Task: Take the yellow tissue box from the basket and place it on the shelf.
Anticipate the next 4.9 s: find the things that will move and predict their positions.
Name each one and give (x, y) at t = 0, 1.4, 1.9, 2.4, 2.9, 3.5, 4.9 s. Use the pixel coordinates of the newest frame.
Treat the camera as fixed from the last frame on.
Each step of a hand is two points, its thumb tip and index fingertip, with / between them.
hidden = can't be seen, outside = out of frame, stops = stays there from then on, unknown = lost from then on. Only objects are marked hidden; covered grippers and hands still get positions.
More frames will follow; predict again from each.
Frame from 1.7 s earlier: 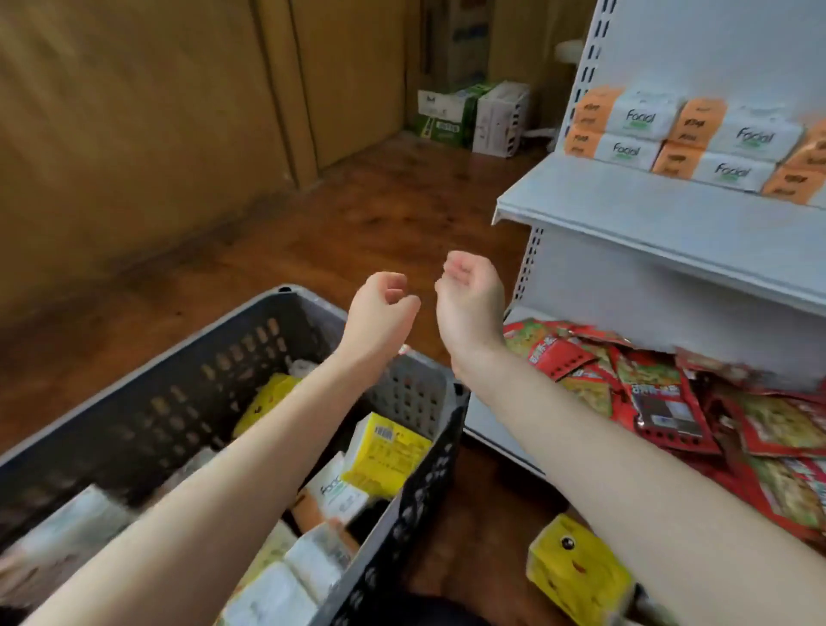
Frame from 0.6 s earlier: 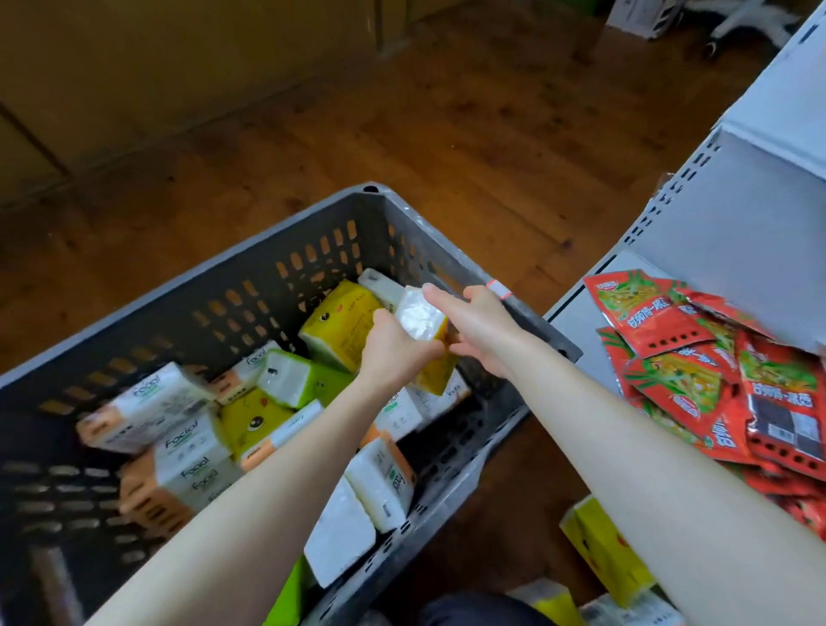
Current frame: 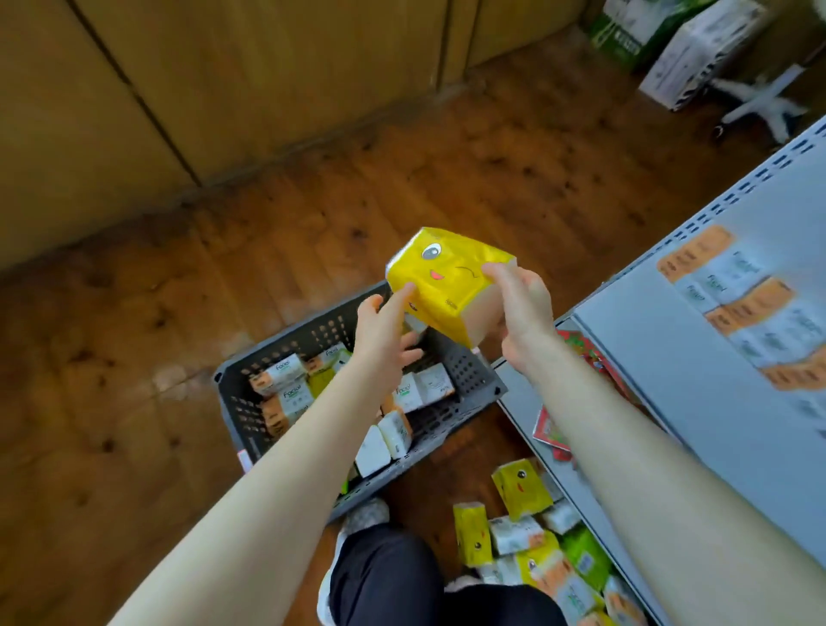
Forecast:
yellow tissue pack with a winking face: (449, 284) hidden outside outside outside stops

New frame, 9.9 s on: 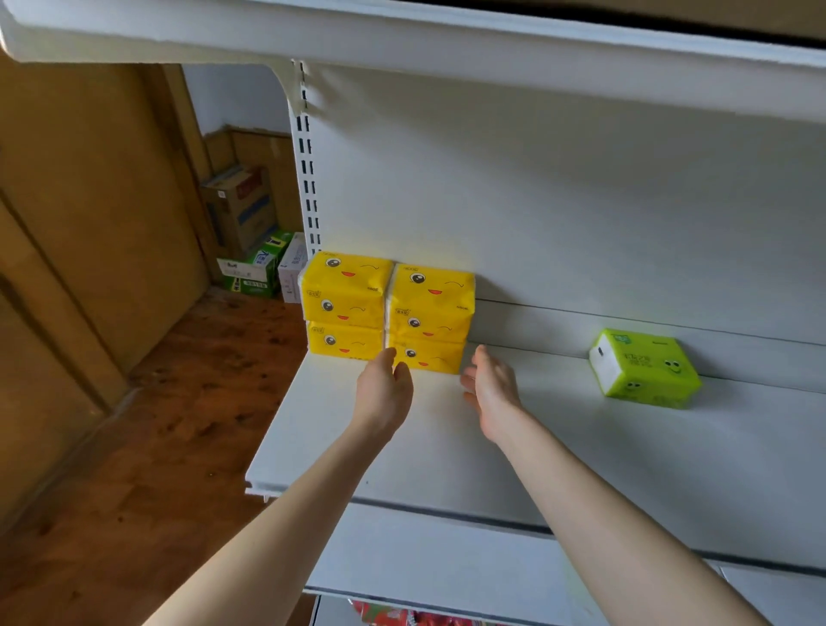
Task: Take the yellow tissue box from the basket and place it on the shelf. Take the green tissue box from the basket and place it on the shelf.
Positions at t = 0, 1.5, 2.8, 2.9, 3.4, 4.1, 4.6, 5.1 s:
green tissue pack with a smiley face: outside outside outside outside outside outside outside (653, 471)
left hand: (400, 359)/(390, 343) outside outside outside outside outside outside (617, 476)/(588, 454)
right hand: (481, 347)/(465, 362) outside outside outside outside outside (460, 589)/(455, 588) (689, 468)/(649, 449)

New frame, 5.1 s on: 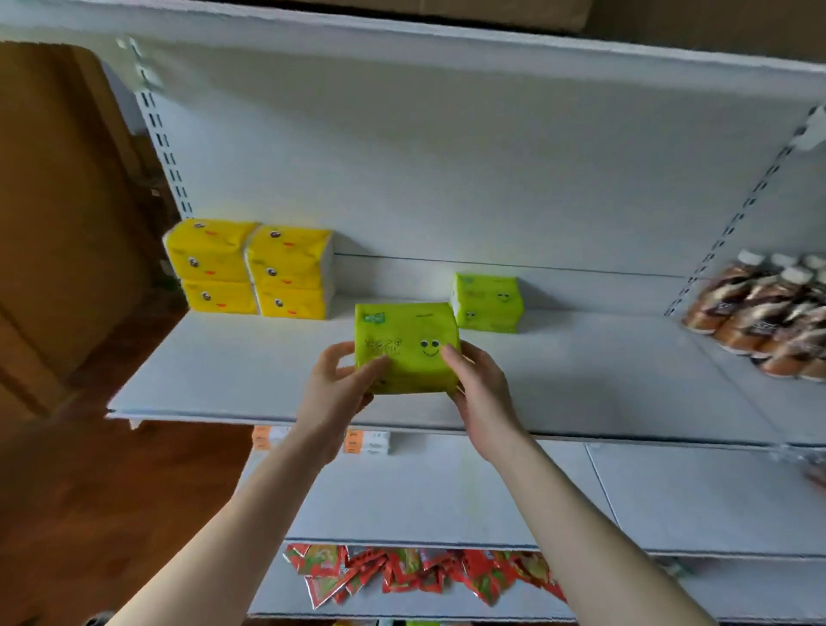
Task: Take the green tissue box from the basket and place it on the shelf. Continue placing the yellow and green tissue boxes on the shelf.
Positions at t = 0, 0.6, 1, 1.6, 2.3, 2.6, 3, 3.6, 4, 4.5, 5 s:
green tissue pack with a smiley face: (407, 347) (500, 271) (490, 277) (495, 275) stops
left hand: (387, 357)/(372, 346) (475, 293)/(467, 265) (477, 305)/(464, 300) (474, 304)/(470, 303) (440, 346)/(447, 348) (329, 422)/(343, 425) outside outside outside outside outside
right hand: (435, 344)/(431, 343) (541, 273)/(536, 272) (530, 266)/(521, 276) (538, 283)/(516, 293) (471, 334)/(465, 337) (348, 403)/(343, 408) (104, 575)/(106, 576) outside outside outside outside

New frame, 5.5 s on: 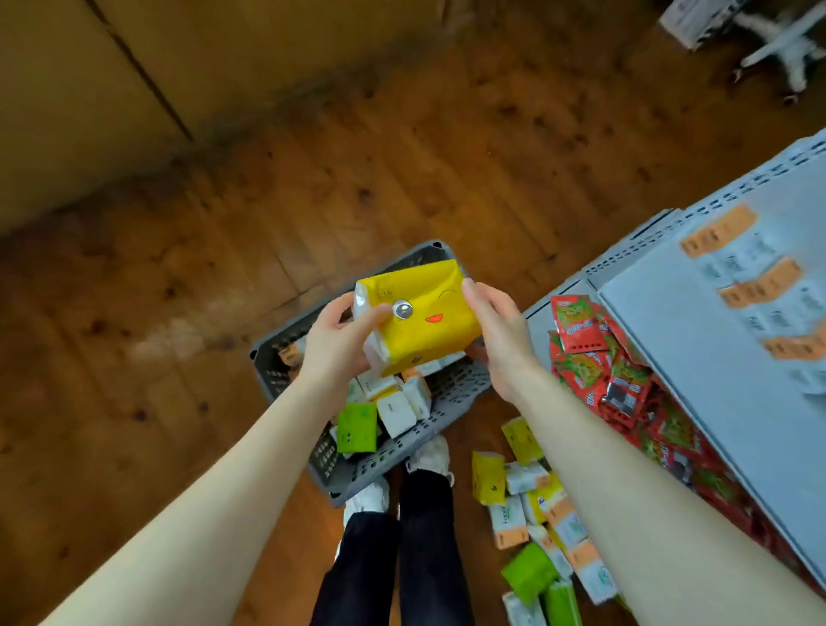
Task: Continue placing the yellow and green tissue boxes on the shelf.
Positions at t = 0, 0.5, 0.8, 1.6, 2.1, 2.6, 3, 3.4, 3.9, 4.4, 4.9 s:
yellow tissue pack with a winking face: (417, 315) outside hidden hidden outside outside outside stops
left hand: (391, 302)/(373, 292) (703, 150)/(726, 176) unknown
right hand: (464, 282)/(465, 283) outside unknown

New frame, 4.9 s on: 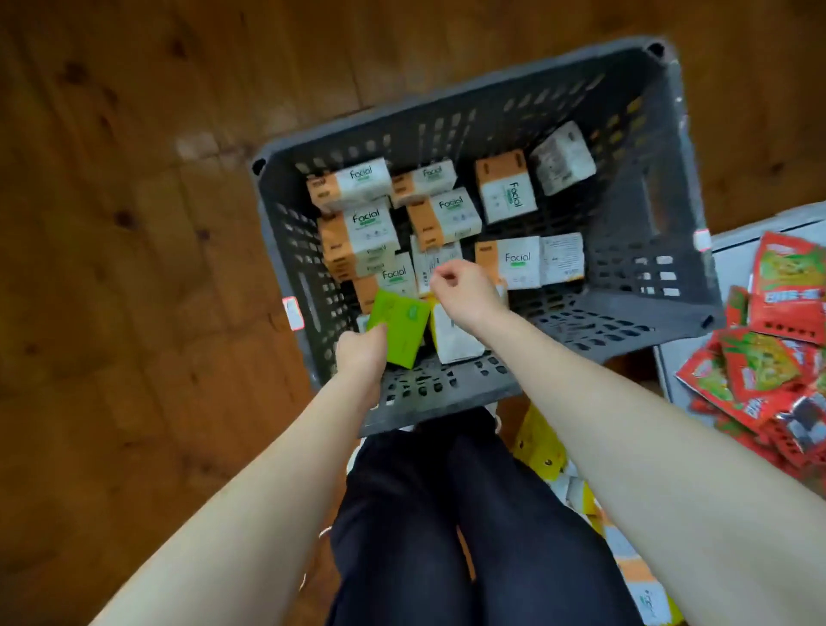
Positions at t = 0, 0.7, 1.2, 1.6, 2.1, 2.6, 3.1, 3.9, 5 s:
green tissue pack with a smiley face: (398, 328) (394, 302) (476, 175) hidden hidden hidden hidden hidden hidden
left hand: (383, 327)/(380, 341) (374, 304)/(376, 312) (468, 98)/(410, 182) unknown
right hand: (434, 272)/(429, 273) (401, 264)/(415, 261) (689, 100)/(630, 117) unknown

